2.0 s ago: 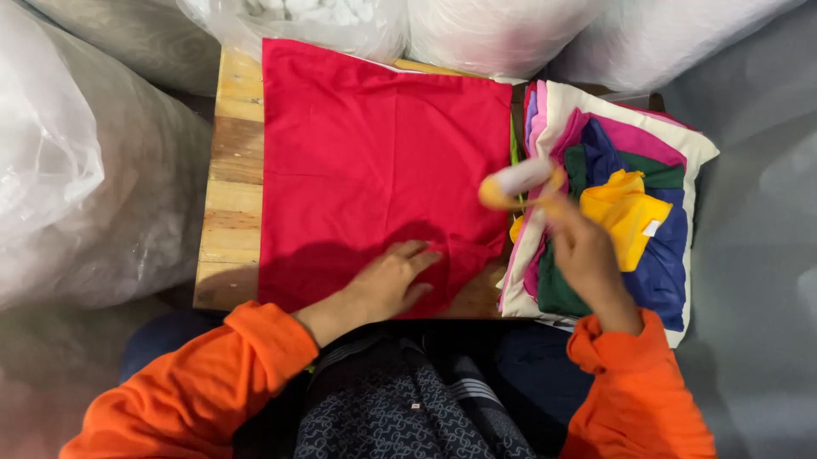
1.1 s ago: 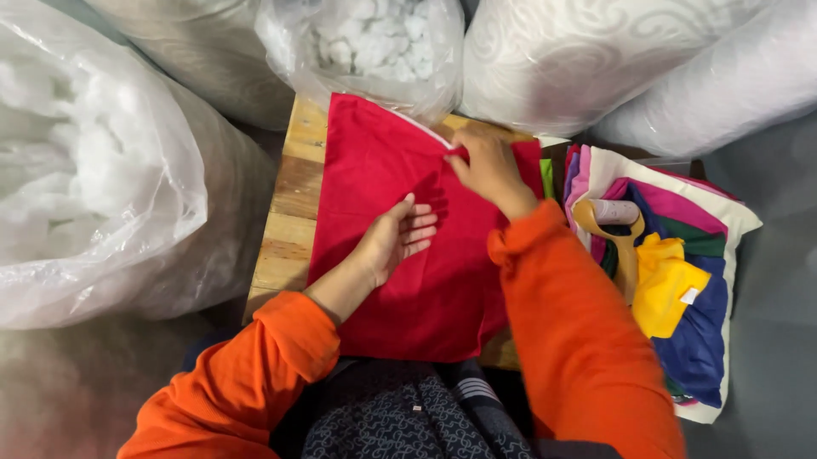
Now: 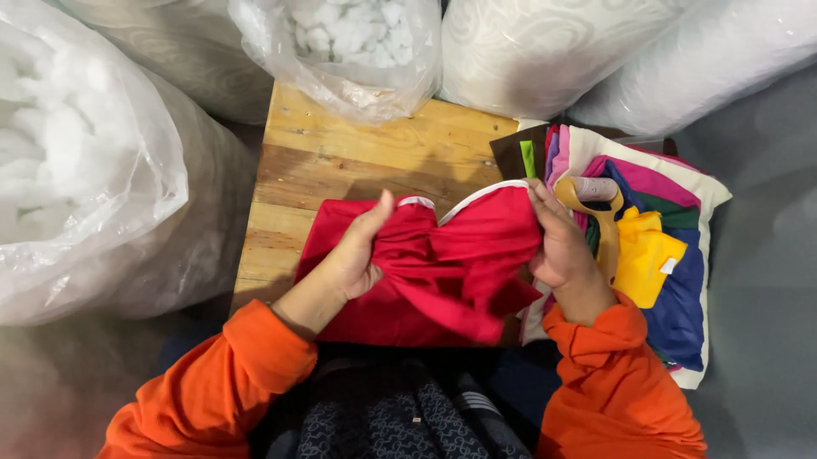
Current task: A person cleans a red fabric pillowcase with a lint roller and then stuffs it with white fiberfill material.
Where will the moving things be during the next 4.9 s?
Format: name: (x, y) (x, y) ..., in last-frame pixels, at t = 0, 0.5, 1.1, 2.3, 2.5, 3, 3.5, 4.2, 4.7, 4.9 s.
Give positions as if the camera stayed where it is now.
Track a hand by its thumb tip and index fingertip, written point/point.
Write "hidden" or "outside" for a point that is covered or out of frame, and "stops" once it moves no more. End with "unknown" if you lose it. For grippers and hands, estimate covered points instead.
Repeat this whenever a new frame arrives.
red fabric pillowcase: (428, 268) (431, 219) (438, 262) (409, 197) (414, 190) (413, 188) (429, 195) (438, 208) (421, 202) (432, 205)
left hand: (392, 196)/(423, 209) (363, 194)/(374, 181) (411, 201)/(428, 210) (250, 129)/(295, 125) (264, 134)/(306, 129) (274, 132)/(313, 132) (313, 176)/(300, 154) (319, 161)/(330, 167) (347, 171)/(313, 122) (345, 189)/(341, 162)
right hand: (530, 193)/(520, 188) (539, 170)/(518, 172) (464, 252)/(483, 216) (549, 185)/(545, 174) (569, 178)/(560, 158) (501, 218)/(526, 184) (550, 183)/(542, 182) (565, 178)/(554, 179) (501, 228)/(519, 186) (525, 200)/(527, 190)

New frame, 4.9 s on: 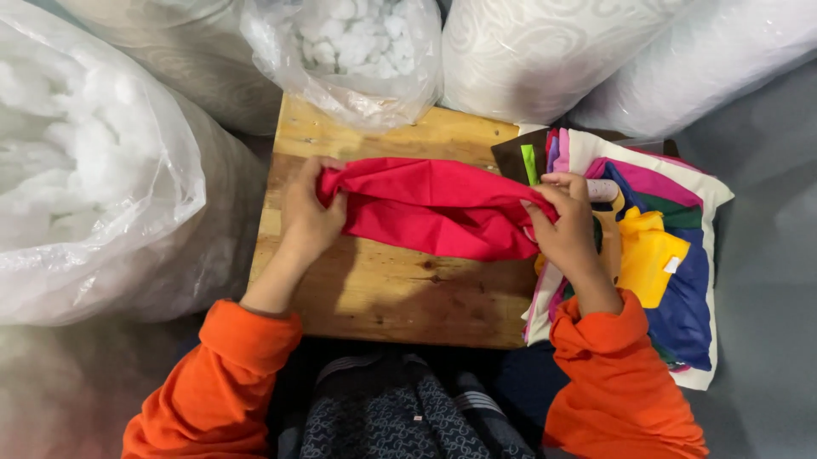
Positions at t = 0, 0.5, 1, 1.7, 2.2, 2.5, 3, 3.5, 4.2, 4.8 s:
red fabric pillowcase: (434, 207) (456, 217) (427, 207) (444, 209) (414, 204) (420, 231) (403, 237) (386, 257) (379, 234) (332, 242)
left hand: (350, 193)/(346, 168) (375, 222)/(387, 195) (282, 152)/(289, 123) (346, 191)/(354, 173) (304, 175)/(293, 131) (355, 229)/(348, 172) (326, 216)/(360, 199) (388, 258)/(406, 245) (379, 268)/(366, 188) (242, 268)/(246, 256)
right hand: (524, 201)/(526, 191) (540, 195)/(533, 178) (585, 186)/(558, 150) (538, 197)/(534, 189) (524, 187)/(510, 177) (510, 227)/(506, 205) (441, 264)/(423, 221) (431, 296)/(402, 267) (414, 278)/(394, 237) outside

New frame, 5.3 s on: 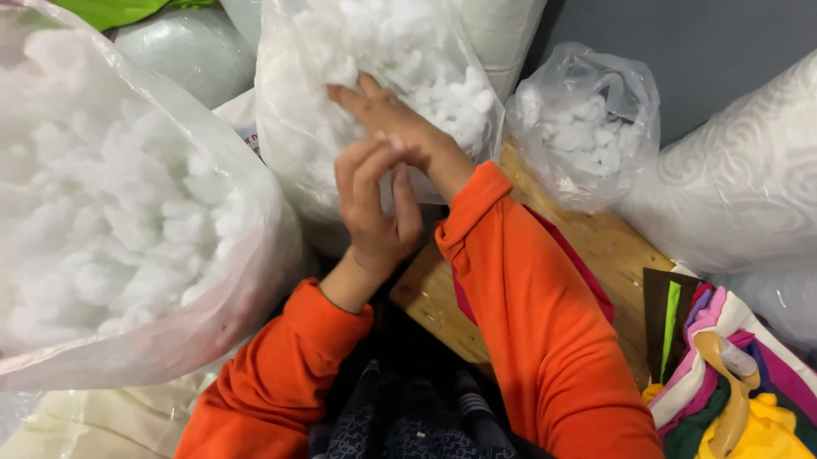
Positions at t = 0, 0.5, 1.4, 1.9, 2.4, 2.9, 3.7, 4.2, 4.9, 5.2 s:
clump of white fiberfill: hidden (409, 133) (458, 113) (471, 105) (526, 137) (612, 280) (538, 256) (575, 288) (549, 254) (536, 259)
left hand: (395, 167)/(398, 147) (375, 194)/(347, 102) (486, 161)/(446, 103) (396, 132)/(405, 109) (516, 152)/(490, 112) (598, 278)/(583, 255) (541, 245)/(534, 222) (573, 283)/(581, 270) (562, 239)/(546, 215) (553, 234)/(523, 210)
right hand: (346, 119)/(325, 93) (419, 167)/(414, 115) (469, 149)/(448, 119) (479, 113)/(519, 65) (525, 136)/(564, 104) (607, 282)/(623, 275) (543, 309)/(546, 260) (602, 294)/(635, 241) (593, 284)/(632, 259) (537, 313)/(537, 308)

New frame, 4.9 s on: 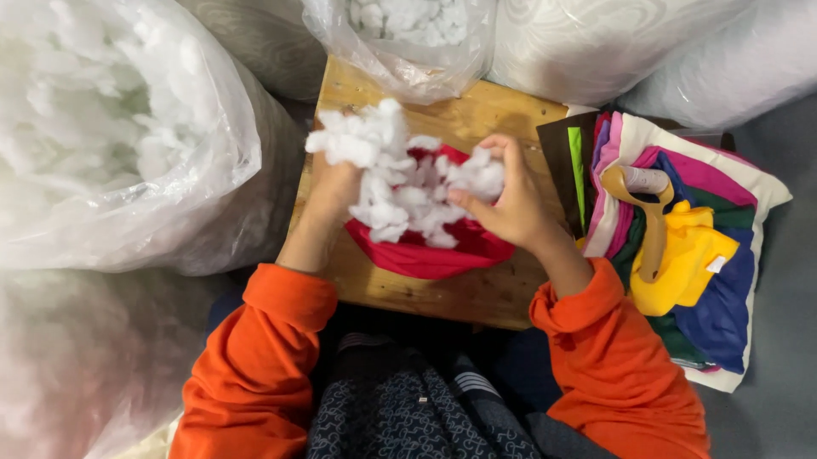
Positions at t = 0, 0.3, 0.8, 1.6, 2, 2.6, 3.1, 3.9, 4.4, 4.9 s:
clump of white fiberfill: (398, 179) (403, 182) (426, 194) (422, 173) (410, 168) (454, 195) (430, 181) (476, 219) (473, 210) (450, 201)
left hand: (408, 153)/(387, 131) (401, 150)/(368, 134) (421, 172)/(406, 153) (400, 167)/(397, 144) (386, 167)/(405, 155) (445, 200)/(442, 182) (400, 148)/(380, 123) (476, 223)/(486, 195) (442, 180)/(441, 161) (455, 185)/(450, 166)
right hand: (450, 193)/(479, 146) (427, 237)/(428, 230) (438, 235)/(438, 216) (486, 205)/(477, 200) (433, 212)/(440, 203) (461, 204)/(472, 187) (506, 223)/(495, 189) (473, 234)/(487, 188) (530, 207)/(518, 203) (459, 236)/(465, 192)

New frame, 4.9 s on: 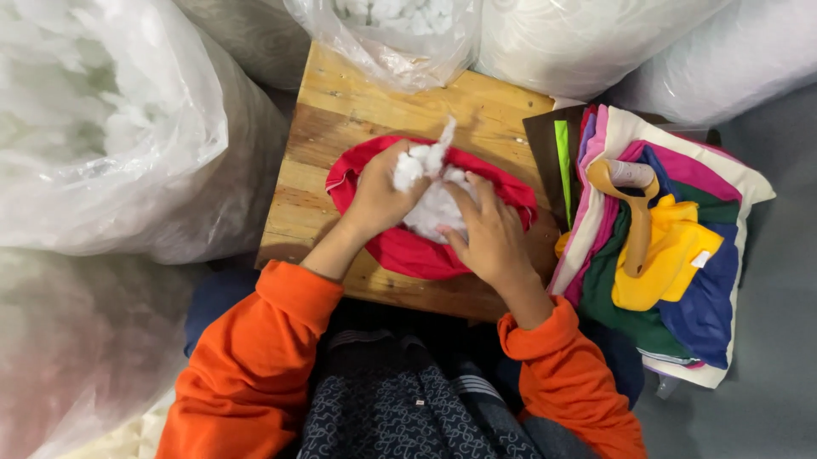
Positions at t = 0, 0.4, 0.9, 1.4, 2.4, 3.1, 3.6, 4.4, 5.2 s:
red fabric pillowcase: (429, 208) (429, 208) (429, 208) (429, 208) (447, 223) (439, 214) (439, 214) (439, 214) (452, 207)
clump of white fiberfill: (431, 191) (449, 186) (481, 190) (448, 210) (456, 215) (446, 217) (451, 202) (456, 212) (489, 183)
left hand: (435, 175)/(430, 155) (439, 146)/(426, 141) (438, 180)/(453, 170) (401, 243)/(412, 210) (389, 213)/(392, 194) (417, 217)/(400, 180) (420, 242)/(428, 236) (403, 276)/(412, 245) (392, 183)/(389, 168)
right hand: (441, 228)/(446, 183) (458, 225)/(466, 204) (472, 210)/(467, 217) (425, 236)/(419, 199) (435, 241)/(428, 232) (452, 227)/(461, 201) (442, 253)/(437, 228) (461, 248)/(448, 217) (541, 221)/(560, 224)

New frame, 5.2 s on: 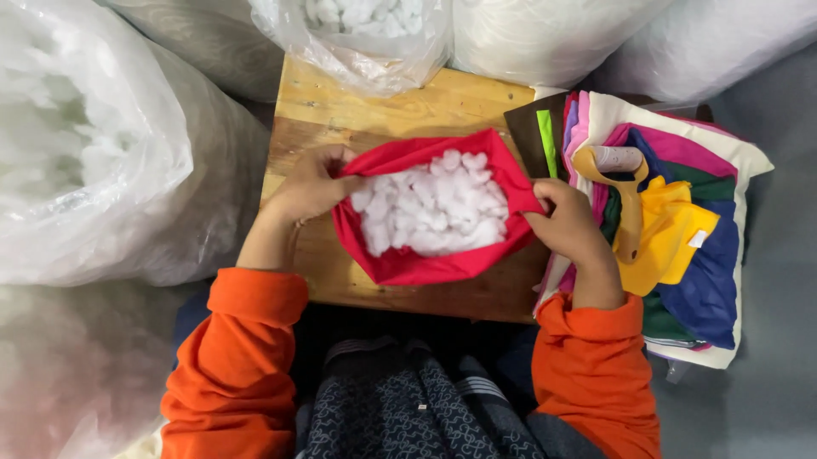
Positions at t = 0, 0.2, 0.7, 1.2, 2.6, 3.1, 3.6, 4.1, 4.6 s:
red fabric pillowcase: (434, 208) (433, 187) (429, 178) (428, 212) (423, 210) (432, 206) stops
clump of white fiberfill: (430, 205) (430, 205) (430, 205) (430, 205) (422, 220) (430, 207) (432, 206) (436, 200) (422, 201)
left hand: (370, 189)/(366, 175) (363, 171)/(353, 154) (346, 188)/(341, 144) (353, 230)/(359, 165) (389, 220)/(389, 201) (410, 233)/(413, 203) (400, 213)/(399, 195) (403, 211)/(414, 189) (426, 227)/(434, 188)
right hand: (528, 214)/(547, 216) (522, 201)/(553, 208) (534, 188)/(528, 184) (501, 267)/(505, 209) (451, 232)/(444, 205) (427, 231)/(428, 212) (459, 209)/(453, 200) (455, 232)/(455, 219) (436, 231)/(430, 207)

